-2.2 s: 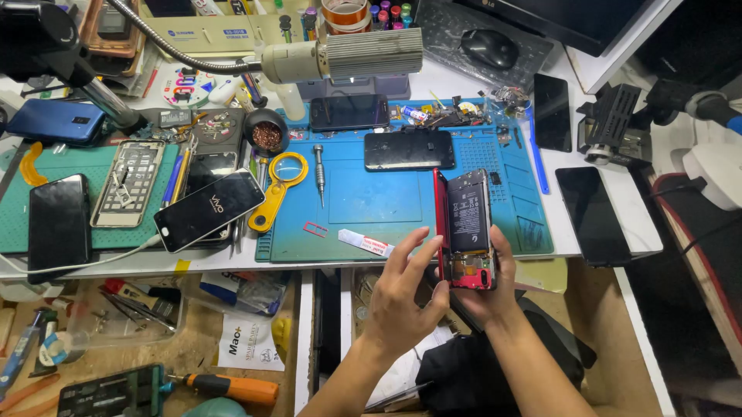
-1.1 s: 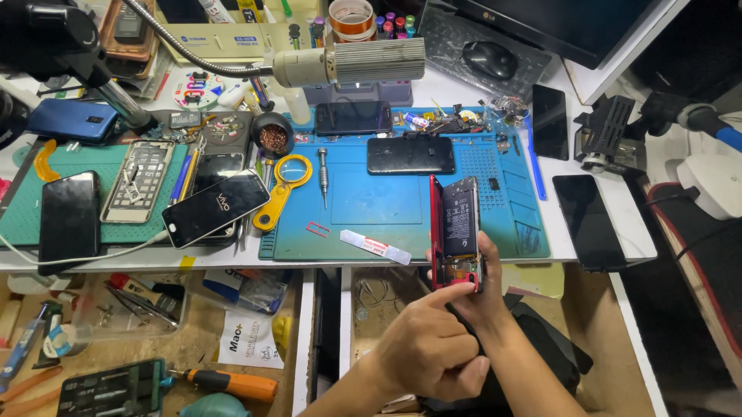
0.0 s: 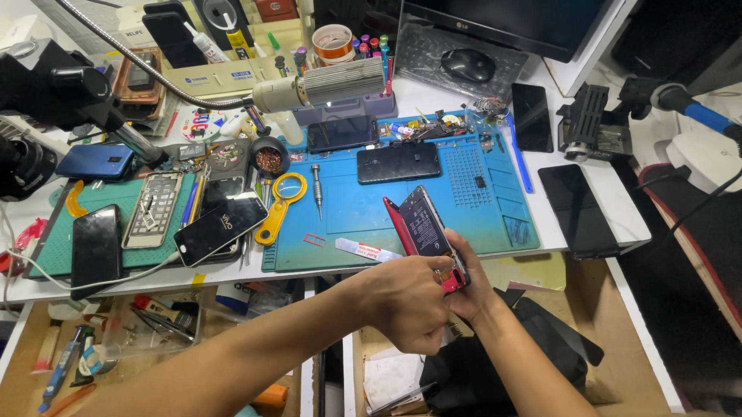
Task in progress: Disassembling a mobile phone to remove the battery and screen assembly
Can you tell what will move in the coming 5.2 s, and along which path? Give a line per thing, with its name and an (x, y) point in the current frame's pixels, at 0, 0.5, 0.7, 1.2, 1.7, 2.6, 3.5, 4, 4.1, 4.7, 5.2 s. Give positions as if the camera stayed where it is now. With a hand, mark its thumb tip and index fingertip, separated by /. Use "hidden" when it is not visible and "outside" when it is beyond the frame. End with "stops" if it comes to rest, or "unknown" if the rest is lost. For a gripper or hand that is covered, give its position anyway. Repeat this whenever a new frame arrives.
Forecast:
opened phone body with exposed battery: (431, 236) (431, 235) (430, 237) (427, 236) (435, 245) (455, 229) (497, 220) (490, 221) (490, 222) (483, 223) (479, 224)
red phone back cover: (400, 231) (401, 232) (401, 231) (394, 233) (408, 242) (402, 231) (393, 212) (393, 210) (392, 212) (385, 216) (385, 216)
flat metal pry tool with white label: (368, 251) (368, 251) (368, 251) (368, 251) (368, 251) (368, 251) (368, 251) (368, 251) (368, 251) (391, 261) hidden
left hand: (438, 326)/(411, 318) (444, 325)/(414, 316) (442, 325)/(415, 314) (437, 324)/(415, 317) (402, 279)/(460, 244) (405, 233)/(414, 211) (381, 200)/(394, 184) (376, 207)/(386, 186) (376, 209)/(385, 179) (389, 261)/(390, 253) (310, 206)/(306, 208)
right hand: (447, 232)/(409, 242) (446, 231)/(410, 239) (446, 232)/(409, 240) (442, 234)/(405, 241) (455, 227)/(423, 242) (479, 224)/(448, 213) (523, 225)/(487, 186) (516, 226)/(478, 189) (515, 225)/(479, 188) (509, 228)/(472, 189) (502, 228)/(465, 194)

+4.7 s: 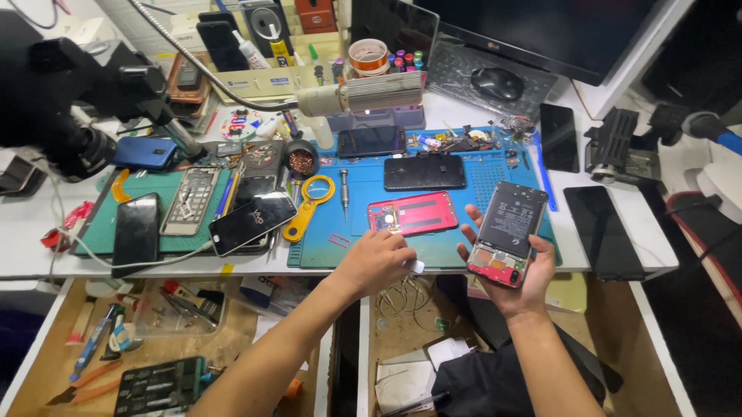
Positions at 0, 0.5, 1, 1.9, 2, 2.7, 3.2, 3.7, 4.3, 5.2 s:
opened phone body with exposed battery: (508, 234) (503, 235) (503, 236) (501, 239) (500, 240) (500, 235) (447, 241) (429, 272) (444, 265) (445, 260)
flat metal pry tool with white label: (413, 265) hidden hidden hidden (316, 239) stops
small red SIM tray: (340, 241) (340, 241) (336, 236) (395, 225) hidden hidden hidden hidden hidden hidden
left hand: (410, 266)/(412, 258) (338, 207)/(333, 208) (338, 241)/(337, 235) (391, 236)/(392, 233) (413, 221)/(416, 216) (494, 297)/(451, 200) (393, 251)/(432, 186) (377, 236)/(418, 192) (422, 273)/(426, 248) (354, 196)/(343, 185)
right hand: (534, 240)/(498, 201) (527, 239)/(491, 205) (529, 241)/(490, 206) (526, 241)/(489, 210) (524, 243)/(489, 211) (507, 258)/(476, 215) (532, 228)/(451, 232) (439, 260)/(417, 258) (447, 255)/(440, 252) (451, 251)/(452, 245)

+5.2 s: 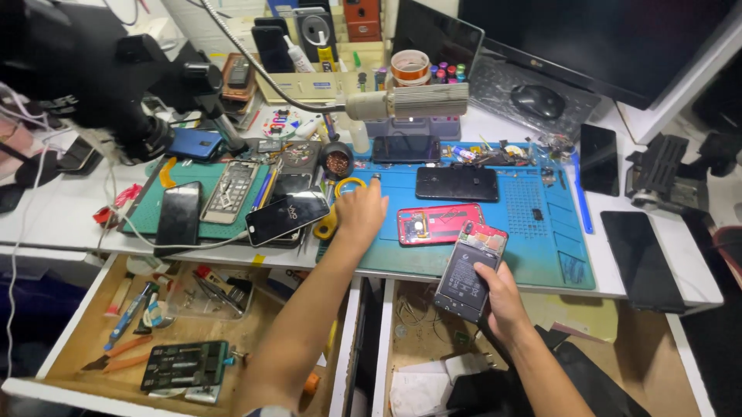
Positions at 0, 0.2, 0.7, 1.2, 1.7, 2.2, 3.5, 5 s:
opened phone body with exposed battery: (471, 271) (472, 270) (452, 282) (451, 284) (451, 284) (449, 285) stops
silver precision screwdriver: (376, 182) (379, 187) (392, 205) (443, 245) (456, 249) (478, 257) hidden hidden
left hand: (385, 200)/(374, 188) (369, 191)/(372, 178) (404, 217)/(377, 173) (451, 256)/(432, 231) (461, 260)/(451, 234) (469, 260)/(480, 246) (486, 256)/(485, 236) (485, 247)/(478, 233)
right hand: (478, 262)/(479, 257) (479, 265)/(477, 250) (456, 279)/(458, 253) (449, 282)/(454, 248) (449, 279)/(455, 244) (449, 280)/(460, 246) (448, 277)/(467, 248) (451, 271)/(471, 246)

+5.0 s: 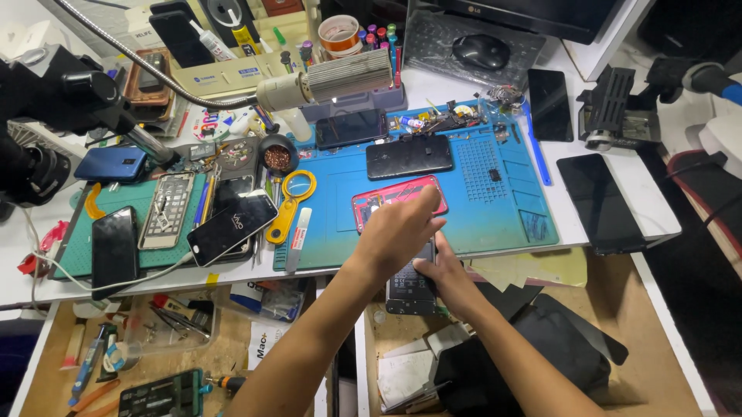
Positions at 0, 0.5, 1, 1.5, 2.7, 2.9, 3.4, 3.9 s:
opened phone body with exposed battery: (414, 272) (413, 275) (422, 285) (430, 269) (408, 261) stops
silver precision screwdriver: hidden (432, 220) (445, 216) (426, 224) (355, 219) (362, 237) (370, 249) (365, 239)
left hand: (441, 223)/(431, 210) (459, 222)/(431, 204) (466, 231)/(442, 210) (445, 238)/(422, 208) (365, 219)/(342, 205) (369, 240)/(346, 228) (383, 253)/(364, 239) (374, 244)/(367, 223)
right hand: (412, 253)/(431, 220) (415, 258)/(432, 218) (430, 268)/(430, 227) (437, 261)/(443, 218) (413, 255)/(421, 209) (415, 259)/(398, 251) (414, 250)/(413, 274) (408, 255)/(408, 277)

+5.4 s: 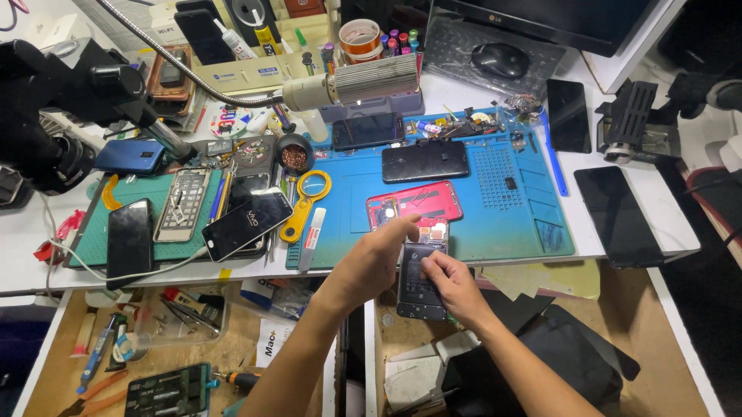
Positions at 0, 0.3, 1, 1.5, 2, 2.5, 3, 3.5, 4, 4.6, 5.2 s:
opened phone body with exposed battery: (422, 269) (423, 269) (424, 269) (423, 269) (425, 268) (426, 269) (426, 270) (425, 269) (426, 271) (414, 259) (469, 298)
silver precision screwdriver: hidden (389, 216) (395, 225) (396, 227) (395, 228) (391, 228) (385, 227) (398, 244) (370, 267) (396, 291) (438, 332)
left hand: (403, 244)/(414, 237) (407, 217)/(386, 220) (413, 226)/(392, 219) (412, 234)/(390, 222) (417, 240)/(396, 218) (402, 238)/(395, 202) (390, 233)/(392, 207) (404, 251)/(400, 222) (389, 263)/(380, 253) (412, 282)/(414, 280) (455, 327)/(447, 333)
right hand: (424, 259)/(424, 281) (424, 259)/(423, 281) (426, 258)/(422, 280) (426, 257)/(422, 280) (431, 253)/(433, 281) (426, 257)/(419, 282) (428, 258)/(412, 275) (432, 254)/(414, 271) (431, 256)/(431, 281) (479, 227)/(459, 237) (428, 206)/(428, 206)

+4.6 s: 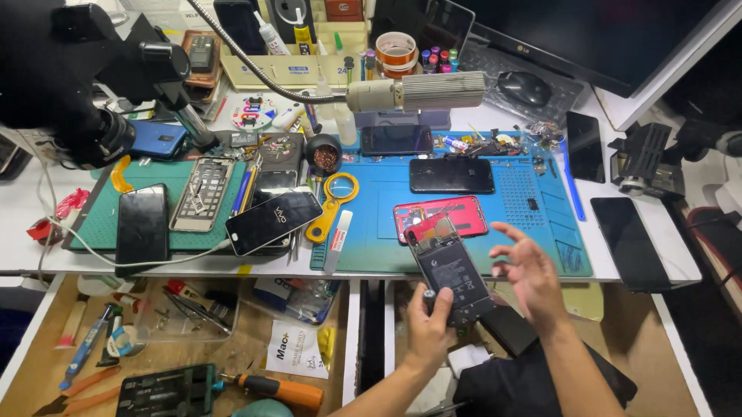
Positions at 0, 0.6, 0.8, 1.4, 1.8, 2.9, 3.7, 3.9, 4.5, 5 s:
opened phone body with exposed battery: (449, 268) (509, 308) (504, 308) (489, 292) (467, 273) (459, 277) (434, 297) stops
silver precision screwdriver: (429, 298) (476, 340) (473, 338) (455, 320) (433, 290) (358, 262) (408, 269) (409, 270) (412, 270) hidden
left hand: (447, 290)/(446, 288) (496, 337)/(482, 342) (494, 334)/(482, 339) (477, 314)/(465, 323) (454, 285)/(454, 285) (354, 247)/(338, 243) (416, 274)/(398, 274) (418, 276)/(401, 276) (420, 277)/(405, 276) (428, 282)/(426, 272)
right hand: (523, 241)/(497, 249) (460, 217)/(459, 217) (443, 215)/(441, 212) (514, 228)/(503, 205) (468, 277)/(440, 253) (451, 281)/(446, 269) (433, 306)/(425, 284) stops

